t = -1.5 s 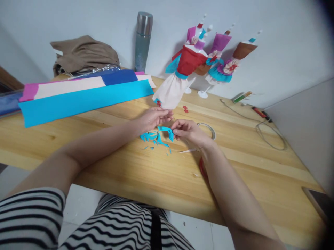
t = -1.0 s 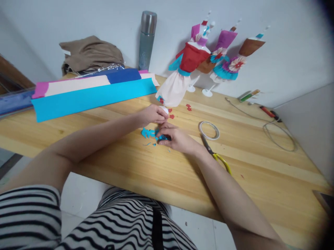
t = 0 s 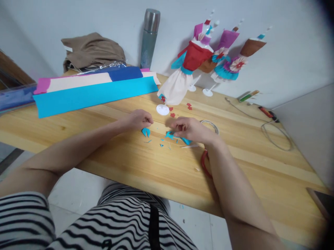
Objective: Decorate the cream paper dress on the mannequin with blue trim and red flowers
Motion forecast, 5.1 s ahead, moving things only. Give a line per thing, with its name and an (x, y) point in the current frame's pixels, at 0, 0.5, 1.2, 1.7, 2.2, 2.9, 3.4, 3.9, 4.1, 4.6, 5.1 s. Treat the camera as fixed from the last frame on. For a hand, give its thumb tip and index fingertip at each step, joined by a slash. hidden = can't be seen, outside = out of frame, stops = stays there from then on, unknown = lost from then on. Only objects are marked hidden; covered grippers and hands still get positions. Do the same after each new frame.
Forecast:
small blue paper cutout: (146, 132) (146, 132) (146, 132) (146, 132) (146, 132) (170, 122) (174, 117) (174, 115) (174, 114) (172, 114) (178, 113)
small blue paper cutout: (170, 135) (174, 128) (175, 122) (175, 123) (170, 137) stops
left hand: (148, 124)/(151, 126) (173, 123)/(170, 125) (172, 120)/(168, 122) (170, 121)/(169, 122) unknown
right hand: (173, 134)/(171, 132) (173, 129)/(174, 125) (180, 123)/(179, 123) (177, 123)/(179, 123) (175, 120)/(181, 127) (171, 124)/(173, 131) (170, 122)/(174, 123) (175, 117)/(177, 123) (174, 119)/(176, 120) (171, 119)/(175, 121) (178, 115)/(183, 117)

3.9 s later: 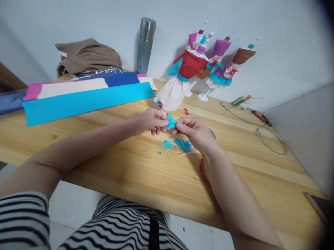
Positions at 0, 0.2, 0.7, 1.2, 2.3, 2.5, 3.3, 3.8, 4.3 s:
small blue paper cutout: (171, 123) (171, 122) (169, 122) (176, 121) (179, 120) (180, 120) (177, 121) (174, 125) (173, 124)
left hand: (169, 124)/(165, 127) (170, 123)/(165, 127) (170, 124)/(167, 127) (171, 126)/(164, 129) (162, 146)/(158, 142) (164, 139)/(160, 143) (173, 128)/(170, 125) (173, 121)/(168, 124) (168, 109)/(168, 123)
right hand: (172, 125)/(175, 131) (172, 127)/(173, 127) (168, 126)/(173, 128) (176, 123)/(180, 125) (181, 124)/(186, 127) (182, 124)/(186, 127) (175, 124)/(179, 126) (174, 127)/(177, 130) (175, 126)/(177, 128)

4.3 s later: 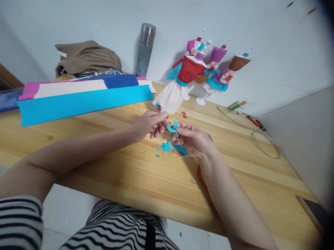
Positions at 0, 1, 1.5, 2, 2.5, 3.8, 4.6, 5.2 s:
small blue paper cutout: (172, 128) (156, 142) stops
small blue paper cutout: (166, 147) (166, 147) (170, 138) (173, 130) (174, 129) (175, 125) (172, 124) (173, 113)
left hand: (167, 112)/(166, 126) (161, 124)/(160, 131) (169, 136)/(163, 138) (174, 127)/(169, 134) (167, 129)/(173, 123) (170, 128)/(168, 131) (163, 127)/(163, 124) (167, 119)/(168, 113)
right hand: (174, 130)/(175, 132) (171, 143)/(169, 145) (170, 139)/(174, 141) (170, 135)/(171, 129) (174, 130)/(178, 131) (185, 116)/(178, 124) (171, 128)/(179, 131) (174, 116)/(177, 118)

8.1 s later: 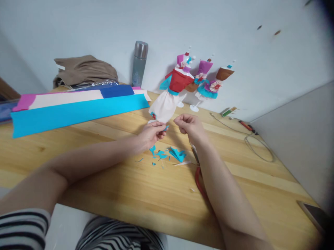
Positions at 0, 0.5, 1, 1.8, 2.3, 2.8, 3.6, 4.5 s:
white tape roll: hidden (201, 146) (201, 141) (202, 129) (200, 133) (206, 132) (205, 139) (209, 141)
red and yellow handled scissors: (198, 171) (198, 171) (198, 171) (198, 171) (198, 171) (198, 171) (249, 167) (241, 179)
small blue paper cutout: (166, 128) (163, 155) stops
left hand: (167, 126)/(166, 125) (157, 146)/(162, 142) (170, 149)/(175, 148) (190, 135)/(200, 129) (189, 131)/(188, 135) (195, 132)/(192, 135) (195, 136)/(196, 139) (200, 141)/(198, 143)
right hand: (171, 120)/(176, 123) (187, 135)/(186, 134) unknown

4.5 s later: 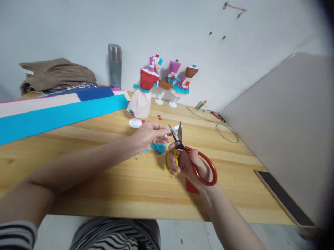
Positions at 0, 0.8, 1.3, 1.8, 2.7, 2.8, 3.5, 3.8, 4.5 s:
white tape roll: (174, 129) (168, 121) (173, 133) (176, 144) hidden hidden hidden hidden (182, 137)
red and yellow handled scissors: (184, 151) (183, 158) stops
left hand: (171, 131)/(169, 134) (164, 124)/(165, 127) (170, 133)/(169, 136) (171, 138)/(168, 139) (167, 126)/(164, 130) (166, 127)/(164, 131) (163, 126)/(160, 129) (144, 129)/(144, 127) (144, 121)/(143, 120)
right hand: (192, 147)/(167, 148) (176, 159)/(172, 155) (198, 141)/(191, 132) (185, 147)/(183, 152) (165, 129)/(165, 128) (164, 129)/(166, 129) (166, 129)/(172, 135) (155, 123)/(160, 128) (142, 118)/(146, 122)

